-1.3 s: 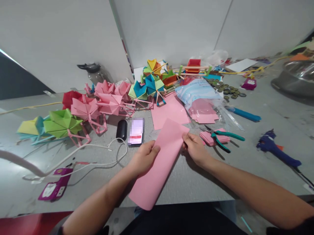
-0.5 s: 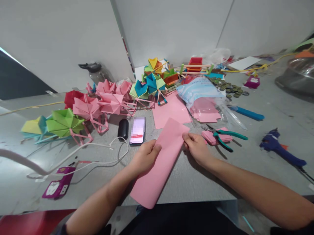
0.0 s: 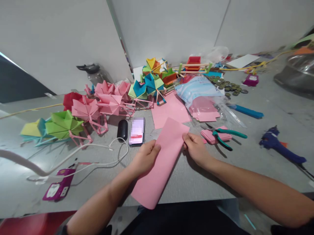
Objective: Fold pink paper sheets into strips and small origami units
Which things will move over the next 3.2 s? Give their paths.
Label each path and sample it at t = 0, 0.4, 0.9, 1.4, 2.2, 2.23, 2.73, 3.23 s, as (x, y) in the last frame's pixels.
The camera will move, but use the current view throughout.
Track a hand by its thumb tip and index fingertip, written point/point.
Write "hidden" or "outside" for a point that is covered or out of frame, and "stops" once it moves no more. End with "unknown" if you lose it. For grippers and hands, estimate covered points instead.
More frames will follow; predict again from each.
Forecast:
large pink paper sheet: (161, 161) (163, 161) (169, 156) stops

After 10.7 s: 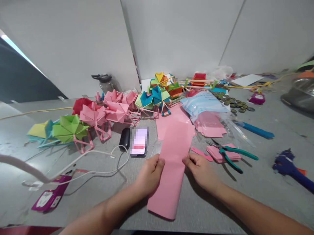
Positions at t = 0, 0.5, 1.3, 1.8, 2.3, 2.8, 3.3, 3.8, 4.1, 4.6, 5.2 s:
large pink paper sheet: (172, 167) (172, 168) (174, 164) (173, 161) (170, 156) (167, 150) (162, 145) (156, 140) (159, 141) (177, 143) (175, 145)
left hand: (165, 158)/(166, 166) (164, 157)/(166, 164) (168, 160)/(167, 169) (167, 159)/(165, 168) (165, 158)/(163, 167) (163, 155)/(160, 164) (158, 151)/(157, 159) (153, 145)/(152, 154) (156, 146)/(156, 151) (173, 164)/(168, 154) (173, 162)/(169, 156)
right hand: (180, 156)/(183, 166) (180, 158)/(184, 168) (182, 155)/(186, 168) (180, 156)/(184, 169) (179, 157)/(185, 171) (178, 160)/(184, 174) (177, 162)/(184, 176) (176, 165)/(184, 176) (173, 165)/(176, 171) (180, 157)/(179, 158) (176, 162)/(178, 166)

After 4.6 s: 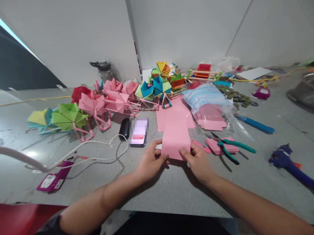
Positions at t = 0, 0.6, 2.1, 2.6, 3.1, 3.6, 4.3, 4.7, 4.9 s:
large pink paper sheet: (176, 134) (174, 136) (173, 140) (173, 142) (174, 164) (185, 150) (164, 154) (160, 156) (160, 155)
small flat pink tool: (201, 147) (201, 147) (201, 147) (201, 147) hidden hidden hidden (191, 141) (190, 143)
left hand: (171, 154)/(166, 145) (170, 152)/(167, 147) (178, 163)/(177, 173) (181, 169)/(175, 178) unknown
right hand: (178, 147)/(177, 148) (174, 152)/(175, 157) (172, 157)/(176, 175) (178, 146)/(184, 162) (192, 129)/(195, 137) (204, 116)/(205, 125) (193, 127)/(190, 128) (194, 142)/(191, 141) (190, 143)/(192, 145)

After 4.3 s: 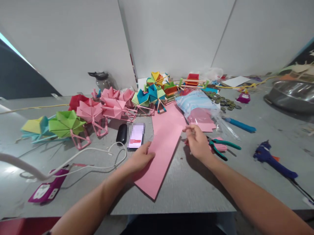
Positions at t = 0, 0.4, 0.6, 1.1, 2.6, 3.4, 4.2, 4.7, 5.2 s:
large pink paper sheet: (161, 157) (157, 158) (157, 158) (158, 158) (158, 162) stops
small flat pink tool: hidden (186, 144) (185, 146) (171, 153) (169, 157) (168, 198) (170, 197) (171, 176) (170, 206)
left hand: (156, 155)/(159, 148) (152, 153)/(157, 143) (166, 166)/(169, 159) (166, 167)/(170, 162) (163, 155)/(169, 146) (169, 162)/(168, 146) (170, 166)/(169, 146) (168, 163)/(170, 148) (168, 162)/(171, 148)
right hand: (186, 129)/(184, 131) (189, 144)/(186, 143) (185, 146)/(187, 147) (172, 153)/(172, 158) (170, 156)/(172, 162) (176, 196)/(171, 202) (174, 196)/(171, 202) (174, 177)/(171, 179) (179, 206)/(173, 213)

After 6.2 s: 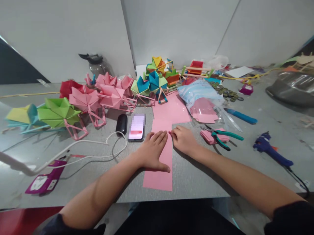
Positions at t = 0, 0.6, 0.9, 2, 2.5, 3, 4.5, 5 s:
large pink paper sheet: (160, 153) (158, 158) (158, 165) (157, 171) (159, 162) (157, 165) (177, 174) (177, 173)
small flat pink tool: (171, 133) (172, 127) (176, 133) (191, 129) stops
left hand: (171, 170)/(168, 136) (168, 177)/(170, 141) (166, 186)/(172, 145) (159, 140)/(158, 132) (165, 143)/(156, 133) (169, 145)/(166, 142) (167, 147)/(168, 134) (167, 148)/(167, 133)
right hand: (172, 132)/(171, 137) (174, 128)/(172, 130) (178, 133)/(177, 137) (175, 135)/(172, 131) (184, 128)/(177, 127) unknown

